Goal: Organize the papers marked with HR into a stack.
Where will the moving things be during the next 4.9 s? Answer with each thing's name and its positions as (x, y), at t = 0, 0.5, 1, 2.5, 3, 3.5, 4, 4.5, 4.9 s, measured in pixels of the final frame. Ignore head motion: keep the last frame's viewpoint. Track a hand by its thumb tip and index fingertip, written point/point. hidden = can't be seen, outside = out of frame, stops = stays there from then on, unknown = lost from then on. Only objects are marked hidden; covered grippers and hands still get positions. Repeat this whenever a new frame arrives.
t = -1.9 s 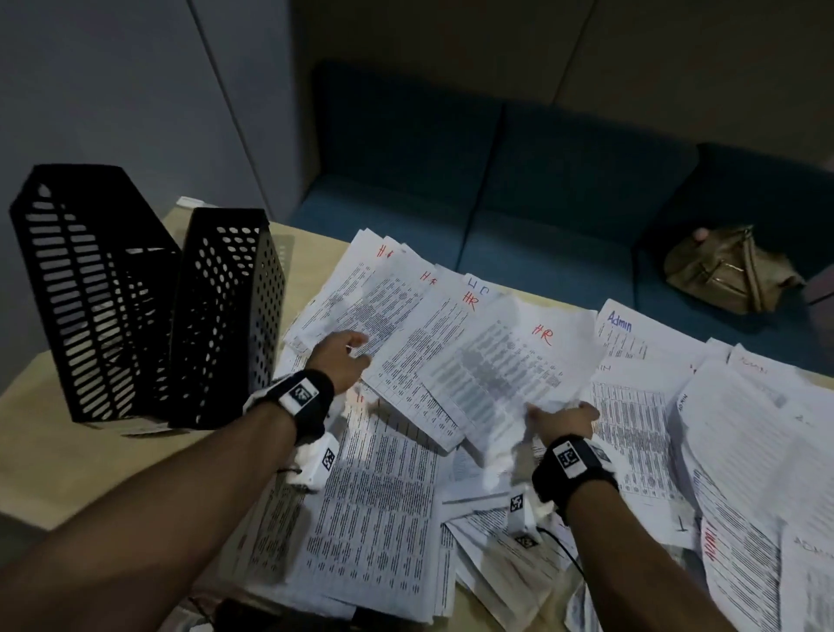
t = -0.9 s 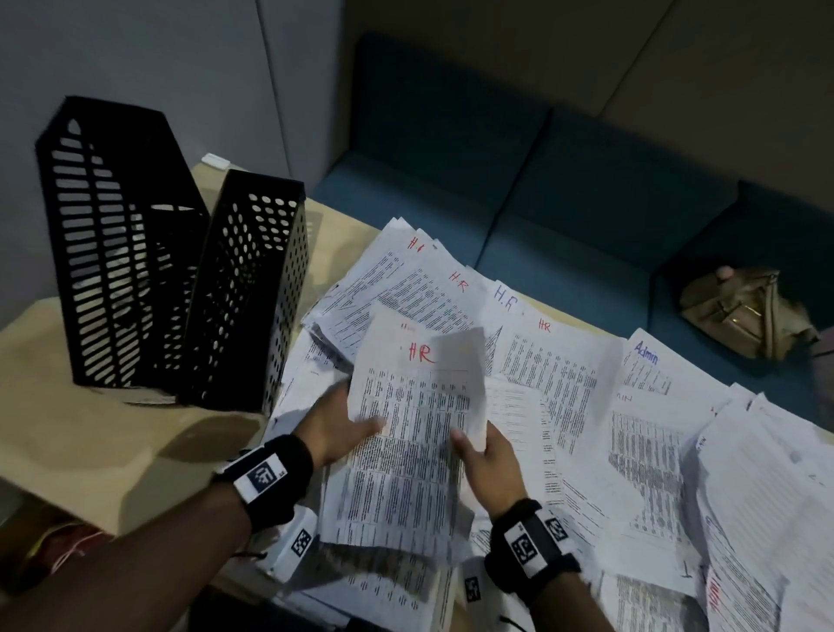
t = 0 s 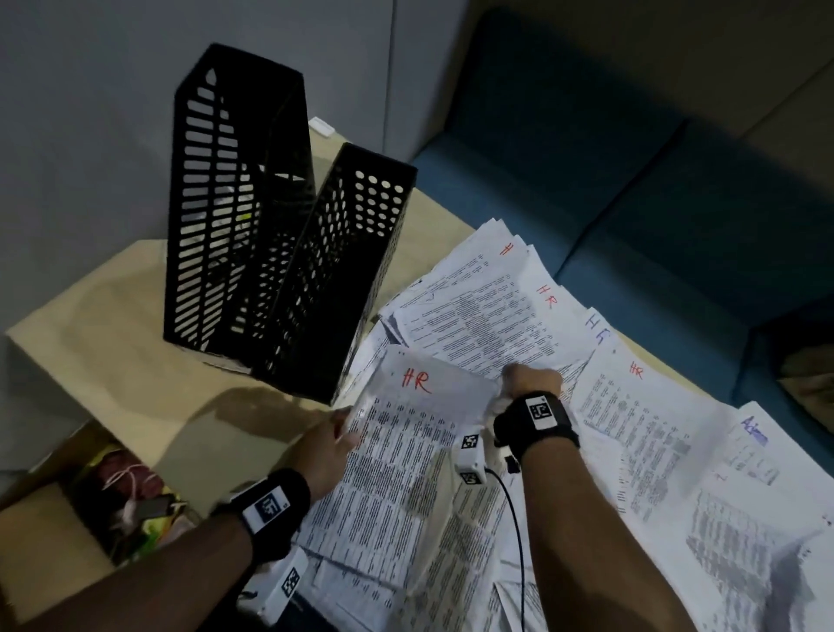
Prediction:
stack of HR papers: (391, 463) (394, 466) (359, 470) (391, 462) (436, 476) (422, 537) (418, 531) (409, 551) (412, 567)
printed sheet marked HR: (489, 326) (621, 420) (476, 527) (472, 453) (454, 473) (425, 544) (421, 537) (412, 557) (416, 575)
printed sheet marked HR: (450, 560) (450, 560) (450, 560) (450, 560) (450, 560) (450, 560) (450, 560) (450, 560) (430, 452)
left hand: (356, 429)/(360, 413) (357, 431)/(364, 436) (344, 438)/(347, 439) (419, 451)/(417, 434) (389, 418)/(379, 409) (419, 485)/(408, 458) (425, 434)/(464, 386) (416, 484)/(421, 463) (398, 503)/(402, 513)
right hand: (507, 368)/(528, 380) (667, 467)/(669, 468) (526, 527)/(539, 518) (522, 456)/(525, 457) (518, 490)/(524, 474) (520, 451)/(564, 420) (492, 438)/(516, 409) (524, 422)/(509, 432) (507, 424)/(527, 384)

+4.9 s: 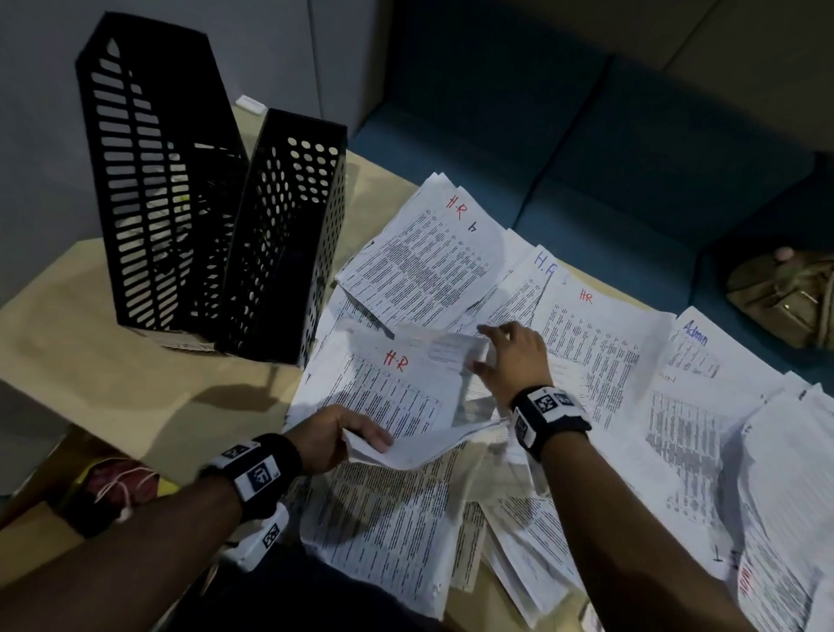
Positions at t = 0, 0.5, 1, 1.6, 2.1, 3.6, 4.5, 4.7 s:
stack of HR papers: (397, 495) (390, 508) (391, 509) (411, 425) (411, 441) (409, 472) (403, 446) (401, 462)
printed sheet marked HR: (397, 495) (390, 508) (391, 509) (411, 425) hidden hidden hidden hidden
printed sheet marked HR: (397, 388) (394, 389) (544, 368) (522, 368) (415, 435) (409, 472) hidden hidden
faintly printed sheet marked HR: (560, 378) (560, 378) (560, 378) (560, 378) (560, 378) (558, 317) (401, 453) (403, 473)
left hand: (378, 444)/(381, 450) (369, 426)/(374, 440) (375, 438)/(372, 436) (384, 358)/(389, 361) (387, 380)/(380, 358) (393, 414)/(389, 400) (386, 379)/(374, 356) (379, 401)/(376, 348)
right hand: (473, 360)/(486, 321) (440, 399)/(439, 403) (590, 287)/(594, 304) (567, 293)/(562, 306) (484, 358)/(488, 361) (630, 297)/(626, 295) (470, 368)/(483, 357) (470, 352)/(482, 326)

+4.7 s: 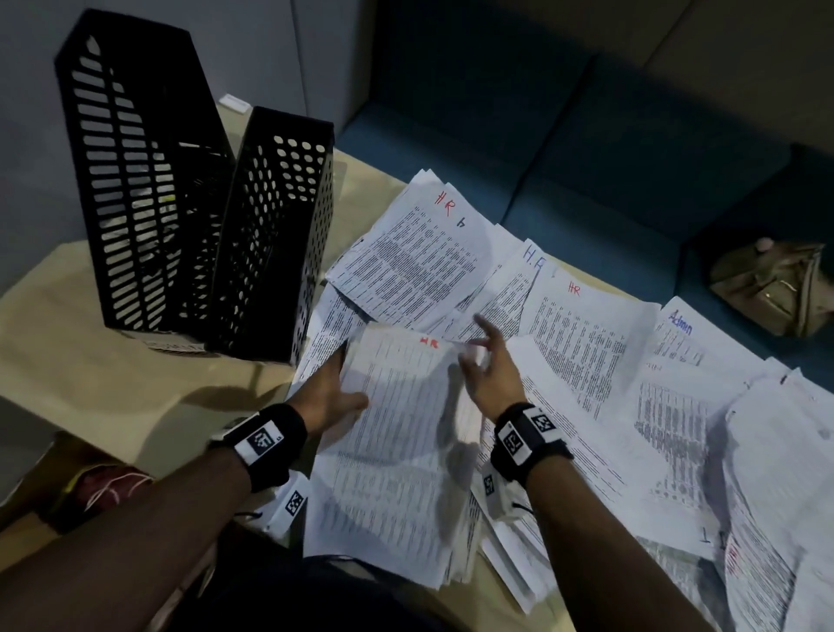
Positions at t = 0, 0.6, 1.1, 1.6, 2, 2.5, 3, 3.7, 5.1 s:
stack of HR papers: (395, 456) (389, 467) (380, 453) (397, 428) (402, 437) (388, 458) (380, 459) (386, 448) (410, 444)
faintly printed sheet marked HR: (395, 456) (389, 466) (380, 453) (398, 428) hidden hidden hidden hidden hidden
printed sheet marked HR: (567, 430) (521, 417) (533, 392) (524, 380) (405, 424) (386, 444) (381, 450) (387, 439) hidden
printed sheet marked HR: hidden hidden hidden hidden hidden hidden (480, 437) (568, 334) (413, 440)
left hand: (371, 397)/(367, 344) (376, 367)/(364, 357) (349, 378)/(342, 371) (366, 352)/(364, 354) (374, 365)/(367, 349) (364, 375)/(392, 331) (344, 377)/(348, 359) (352, 370)/(352, 357) (386, 314)/(392, 326)
right hand: (461, 346)/(472, 320) (496, 351)/(495, 353) (577, 394)/(594, 400) (552, 363)/(555, 385) (453, 393)/(466, 384) (472, 359)/(452, 346) (517, 370)/(541, 374) (607, 327)/(609, 346) (463, 388)/(475, 376)

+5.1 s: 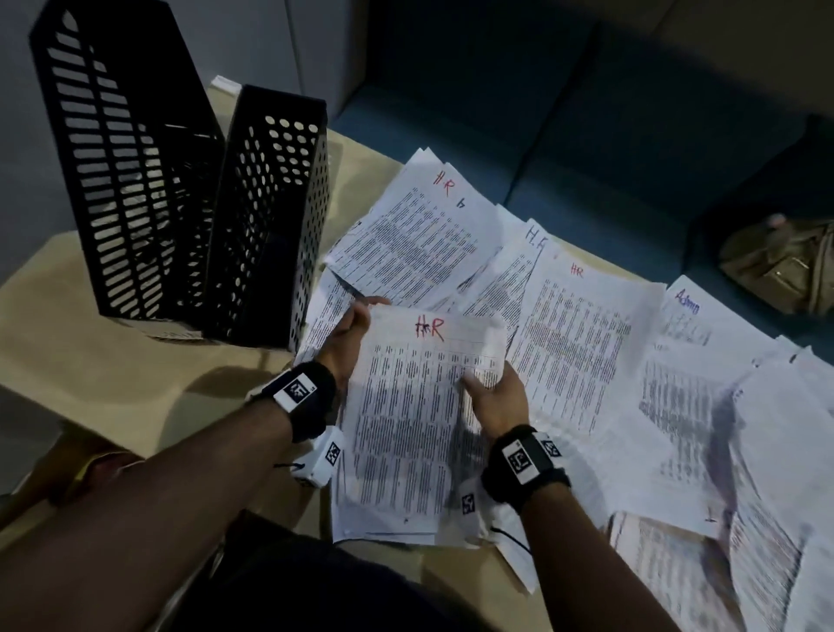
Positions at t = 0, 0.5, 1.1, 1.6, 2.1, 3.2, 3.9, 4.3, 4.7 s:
stack of HR papers: (410, 427) (409, 454) (398, 443) (395, 438) (393, 440) (410, 415) (413, 417) (419, 428) (425, 430)
printed sheet marked HR: (414, 424) (409, 454) (398, 443) (395, 438) (392, 440) (410, 415) hidden hidden hidden
bunch of sheets marked HR: (580, 345) (580, 345) (578, 331) (559, 324) (542, 310) (541, 323) (429, 402) (427, 415) (422, 417)
left hand: (383, 297)/(391, 310) (390, 354)/(397, 332) (374, 367)/(373, 353) (364, 362)/(361, 349) (366, 363)/(365, 344) (381, 344)/(382, 334) (376, 336)/(379, 331) (373, 372)/(359, 325) (392, 357)/(392, 323)
right hand: (464, 371)/(476, 359) (463, 352)/(469, 334) (571, 374)/(625, 374) (554, 370)/(621, 360) (551, 354)/(586, 352) (546, 348)/(557, 342) (504, 382)/(504, 378) (493, 386)/(518, 371) (470, 360)/(505, 347)

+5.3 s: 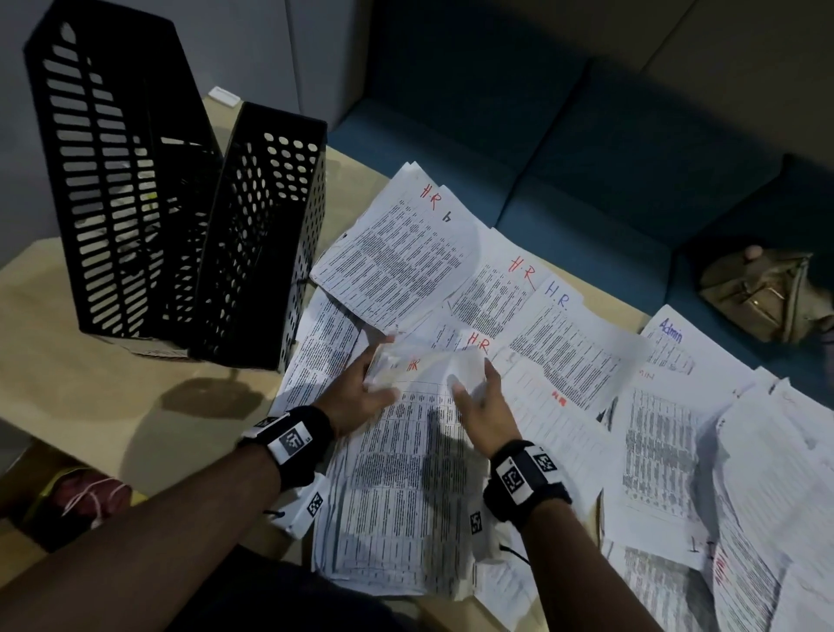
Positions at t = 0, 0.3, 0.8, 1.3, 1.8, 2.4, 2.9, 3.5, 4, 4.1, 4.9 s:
stack of HR papers: (404, 472) (400, 460) (400, 458) (351, 457) (399, 457) (406, 472) (408, 482) (405, 473) (405, 465) (403, 457) (411, 458)
bunch of sheets marked HR: (407, 469) (405, 457) (402, 455) (355, 443) hidden hidden hidden hidden hidden hidden hidden
faintly printed sheet marked HR: (558, 437) (520, 481) (594, 423) (458, 460) (402, 458) (412, 474) (411, 483) (407, 474) (407, 467) (406, 459) hidden
printed sheet marked HR: (463, 341) (463, 341) (463, 341) (463, 341) (463, 341) (463, 341) (481, 370) (553, 381) (633, 341) (668, 307) (421, 474)
sheet marked HR in blue: (573, 345) (573, 345) (573, 345) (573, 345) (573, 345) (573, 345) (573, 345) (572, 309) (717, 244) (764, 183) (430, 366)
left hand: (399, 392)/(408, 354) (359, 376)/(361, 370) (354, 377)/(351, 364) (359, 370)/(355, 359) (362, 372)/(373, 335) (395, 382)/(407, 356) (370, 405)/(375, 388) (369, 396)/(370, 382) (366, 390)/(369, 375) (369, 377)/(372, 368) (394, 386)/(391, 354)
right hand: (455, 378)/(481, 356) (536, 417)/(563, 388) (668, 318)/(669, 319) (478, 333)/(474, 338) (469, 339)/(491, 318) (473, 387)/(505, 362) (500, 411)/(509, 407) (561, 404)/(597, 406) (659, 338)/(661, 345) (718, 310)/(718, 308) (490, 372)/(521, 356)

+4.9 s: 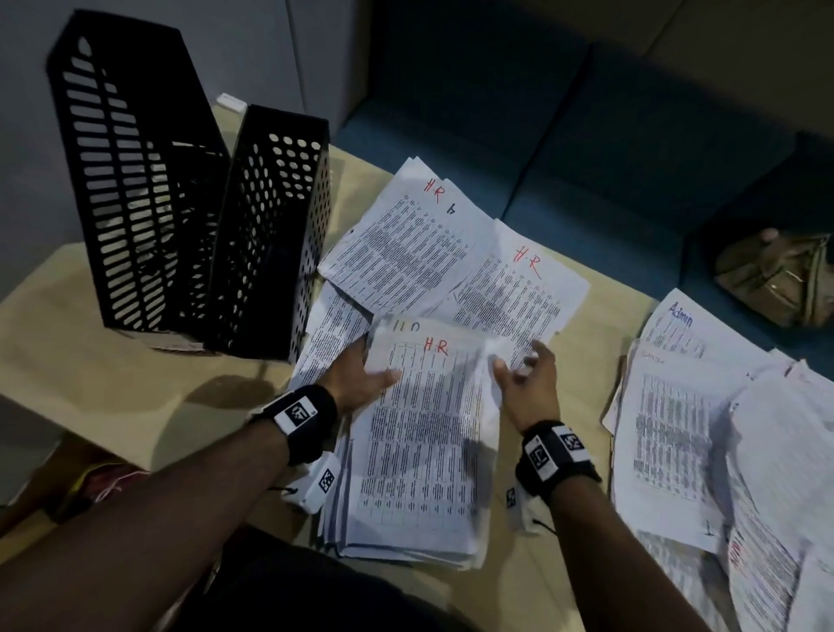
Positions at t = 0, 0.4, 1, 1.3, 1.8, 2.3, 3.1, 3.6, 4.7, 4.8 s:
stack of HR papers: (420, 443) (413, 471) (417, 478) (408, 464) (408, 456) (408, 449) (408, 448) (408, 470) (520, 429) (521, 431)
printed sheet marked HR: (420, 440) (413, 471) (417, 478) (408, 464) (409, 454) (408, 449) hidden hidden hidden hidden
bunch of sheets marked H.R: (511, 297) (511, 297) (506, 297) (518, 293) (498, 289) (642, 271) (412, 445) (405, 465) (534, 425) (536, 427)
sheets marked HR b: (407, 244) (407, 244) (407, 244) (407, 244) (407, 244) (407, 244) (407, 244) (407, 244) (414, 264) (405, 272)
left hand: (401, 373)/(397, 343) (405, 381)/(425, 352) (371, 397)/(386, 381) (367, 378)/(371, 366) (367, 371)/(365, 364) (373, 356)/(372, 368) (380, 362)/(362, 326) (403, 380)/(426, 344) (405, 354)/(411, 336) (408, 358)/(412, 349)
right hand: (495, 359)/(526, 343) (467, 365)/(472, 351) (492, 396)/(493, 396) (580, 326)/(572, 357) (524, 321)/(543, 334) (678, 279)/(690, 272) (466, 393)/(490, 394) (466, 370)/(481, 356) (566, 434)/(578, 432) (565, 436)/(576, 436)

